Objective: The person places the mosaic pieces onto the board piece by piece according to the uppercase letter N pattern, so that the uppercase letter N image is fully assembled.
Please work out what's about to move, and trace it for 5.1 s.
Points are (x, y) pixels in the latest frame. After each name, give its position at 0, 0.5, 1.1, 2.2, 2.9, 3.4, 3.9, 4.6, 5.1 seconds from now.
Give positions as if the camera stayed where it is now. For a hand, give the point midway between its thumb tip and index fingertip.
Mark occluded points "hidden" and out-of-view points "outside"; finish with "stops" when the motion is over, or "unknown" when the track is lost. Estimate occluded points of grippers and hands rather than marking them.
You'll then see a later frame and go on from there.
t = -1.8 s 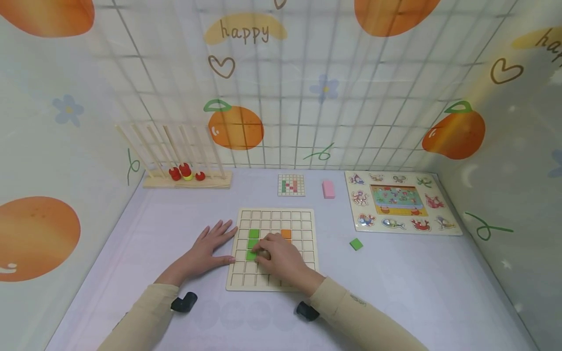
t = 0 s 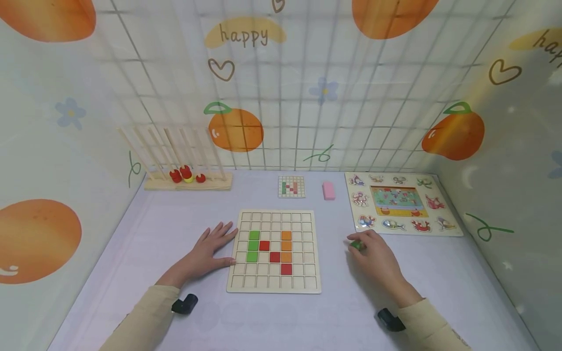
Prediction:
green square mosaic tile: (356, 245) (354, 244) (330, 244) (325, 244) (310, 249) (292, 255) (275, 261) (254, 268) (249, 269)
right hand: (347, 244) (350, 245) (328, 243) (323, 243) (309, 248) (292, 254) (275, 259) (253, 267) (249, 269)

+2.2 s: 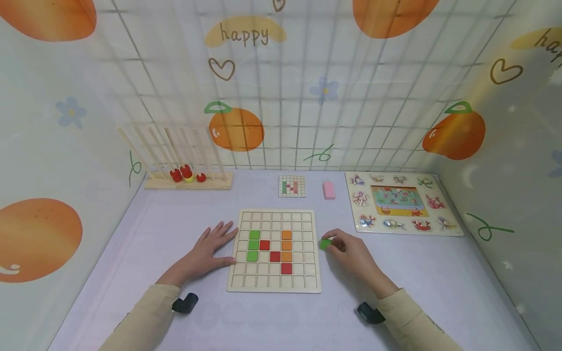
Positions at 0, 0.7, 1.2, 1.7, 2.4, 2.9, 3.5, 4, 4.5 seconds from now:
green square mosaic tile: (325, 244) (310, 249) (292, 255) (275, 261) (255, 267) stops
right hand: (324, 243) (309, 247) (292, 253) (276, 258) (253, 266) (249, 269) (250, 268) (250, 268) (255, 265)

